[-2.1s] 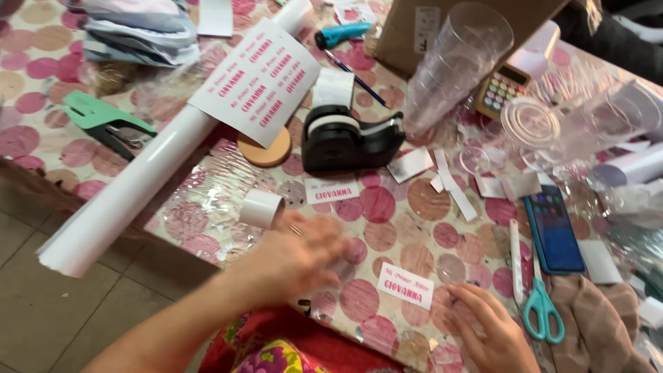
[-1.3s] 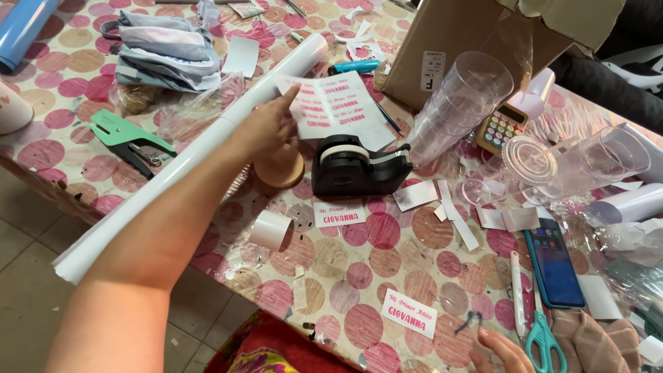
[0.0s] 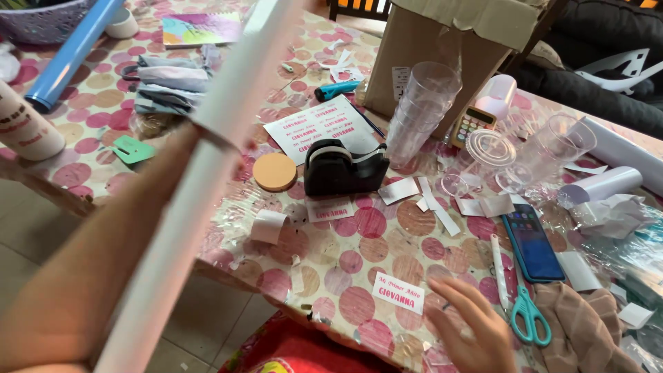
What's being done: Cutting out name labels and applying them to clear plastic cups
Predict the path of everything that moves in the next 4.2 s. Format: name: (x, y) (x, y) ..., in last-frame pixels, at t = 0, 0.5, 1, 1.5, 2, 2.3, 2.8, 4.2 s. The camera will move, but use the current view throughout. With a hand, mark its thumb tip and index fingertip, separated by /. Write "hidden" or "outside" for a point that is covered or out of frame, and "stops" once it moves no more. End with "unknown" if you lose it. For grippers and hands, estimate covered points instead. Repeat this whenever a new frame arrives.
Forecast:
large white roll of transfer film: (205, 176) (349, 248) (328, 241) (330, 222) (334, 195) (320, 185) (291, 175) (294, 207)
teal-handled scissors: (526, 309) (526, 309) (526, 309) (526, 309) (526, 309) (523, 305) (452, 330) (352, 246)
left hand: (195, 99)/(207, 81) (314, 260)/(307, 188) (277, 252)/(315, 217) (280, 215)/(301, 175) (277, 207)/(317, 205) (267, 201)/(304, 195) (242, 224)/(272, 213) (272, 165)/(239, 122)
right hand: (427, 310)/(432, 285) (332, 259)/(366, 192) (327, 261)/(359, 225) (387, 212)/(399, 205) (383, 231)/(400, 202) (521, 316)/(537, 326) (438, 345)/(436, 319) (341, 263)/(350, 243)

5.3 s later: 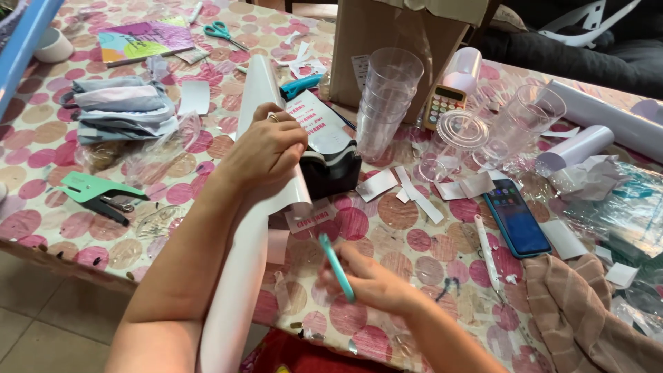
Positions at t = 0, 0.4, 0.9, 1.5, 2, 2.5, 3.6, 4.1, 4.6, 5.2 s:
large white roll of transfer film: (249, 223) (237, 227) (238, 238) (263, 229) (271, 231) (264, 232) stops
teal-handled scissors: (329, 257) (310, 258) (326, 156) (345, 152) (373, 191) (339, 314) (313, 254) (308, 239) (305, 224) (308, 224)
left hand: (295, 144)/(294, 157) (258, 142)/(263, 153) (266, 151)/(278, 163) (321, 134)/(347, 131) (337, 153)/(345, 148) (336, 149)/(343, 147) (337, 150)/(344, 147) (337, 153)/(345, 149) (343, 157)/(345, 153) (348, 149)/(361, 123)
right hand: (326, 276)/(324, 269) (314, 283)/(299, 287) (301, 158)/(303, 166) (324, 176)/(342, 143) (347, 212)/(370, 195) (340, 320)/(331, 343) (310, 264)/(309, 289) (302, 246)/(306, 270) (299, 230)/(300, 256) (301, 227)/(300, 253)

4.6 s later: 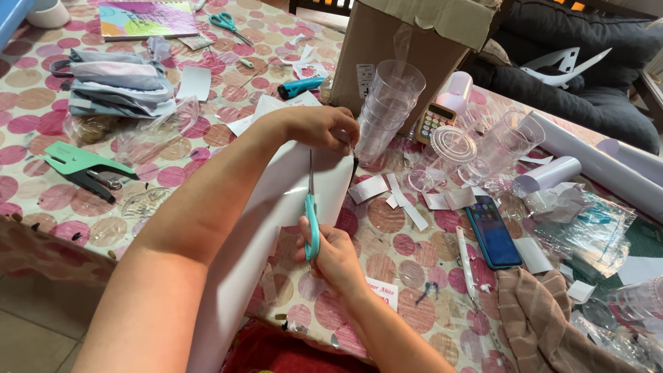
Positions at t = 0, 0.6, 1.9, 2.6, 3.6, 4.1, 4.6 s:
large white roll of transfer film: (264, 220) (263, 220) (269, 185) (260, 179) (261, 182) (263, 184) (266, 185)
teal-handled scissors: (311, 210) (312, 210) (301, 207) (293, 212) (306, 179) (314, 155) (322, 137)
left hand: (349, 153)/(351, 149) (355, 146)/(368, 123) (311, 75)/(309, 62) (306, 56)/(328, 37) (313, 66)/(333, 44) (321, 72)/(337, 59) (321, 47)/(336, 46)
right hand: (302, 217)/(299, 243) (303, 215)/(298, 241) (292, 223)/(291, 236) (290, 225)/(280, 243) (298, 189)/(293, 209) (308, 163)/(301, 189) (312, 144)/(310, 171)

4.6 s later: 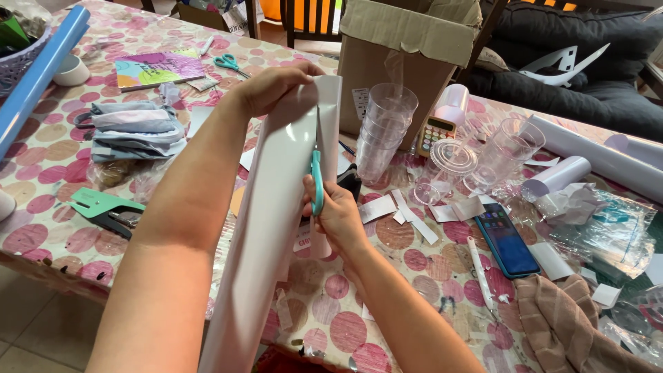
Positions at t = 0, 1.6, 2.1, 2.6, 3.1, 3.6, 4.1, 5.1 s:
large white roll of transfer film: (267, 218) hidden (191, 170) (204, 176) stops
teal-handled scissors: (317, 168) (327, 155) (426, 216) (487, 308) (458, 336) (427, 342) (426, 330) (419, 328)
long white strip of transfer film: hidden (331, 213) (334, 202) (334, 202) (366, 216) (383, 264) (388, 265) (397, 268)
right hand: (308, 176)/(308, 201) (320, 159)/(326, 181) (418, 245)/(420, 249) (484, 335)/(479, 336) (453, 357)/(458, 357) outside (434, 363)/(451, 367) (424, 355)/(443, 364)

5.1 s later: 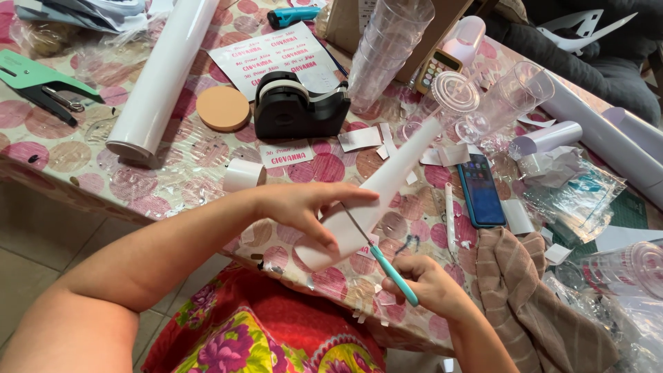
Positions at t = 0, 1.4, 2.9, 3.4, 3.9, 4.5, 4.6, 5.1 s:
teal-handled scissors: (381, 259) (466, 277) (480, 258) stops
long white strip of transfer film: (373, 195) (403, 189) (375, 160) stops
small white backing paper piece: hidden hidden (397, 203) (398, 209) (397, 211) (381, 228) (377, 225) (273, 171)
left hand: (334, 247)/(375, 199) (348, 173)/(380, 189) (400, 210)/(411, 191) (402, 209)/(416, 190) (404, 208)/(415, 189) (399, 193)/(401, 198) (393, 192)/(396, 193) (282, 146)/(283, 130)
right hand: (381, 283)/(398, 293) (471, 293)/(478, 290) (418, 187)/(423, 178) (414, 194)/(422, 186) (413, 199)/(421, 188) (407, 202)/(408, 202) (401, 213)/(402, 213) (442, 250)/(452, 255)

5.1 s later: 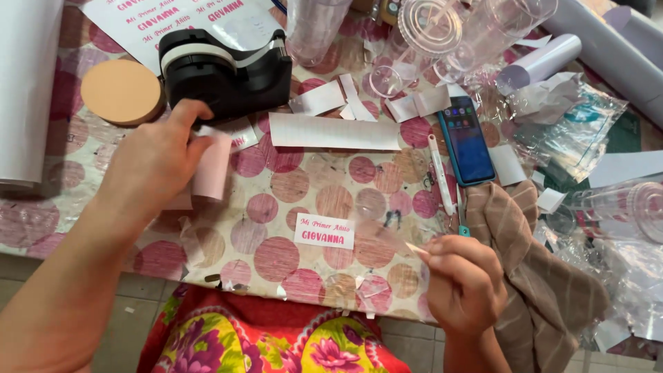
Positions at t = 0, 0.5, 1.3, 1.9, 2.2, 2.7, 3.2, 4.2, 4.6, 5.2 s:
small white backing paper piece: (211, 166) (238, 191) stops
small clear transfer film piece: (385, 234) (355, 241) (337, 230) (333, 230) (333, 231) (331, 231) (335, 245) hidden hidden hidden
cut-out pink name label: (324, 231) (324, 231) (324, 231) (324, 231) (324, 231) (324, 231) (334, 250) (337, 245) (331, 244) (328, 237)
left hand: (209, 140)/(206, 117) (316, 248)/(322, 206) (313, 221)/(311, 213) (309, 229)/(302, 219) (308, 229)/(302, 218) (307, 229)/(304, 217) (312, 256)/(311, 234) (305, 271)/(312, 261) (308, 280)/(312, 266) (317, 298)/(319, 264)
right hand: (425, 256)/(437, 263) (390, 248)/(393, 253) (366, 229)/(380, 219) (354, 237)/(364, 225) (355, 235)/(365, 225) (352, 236)/(364, 219) (360, 245)/(366, 233) (434, 195)/(439, 186) (406, 212)/(410, 202) (365, 238)/(361, 210)

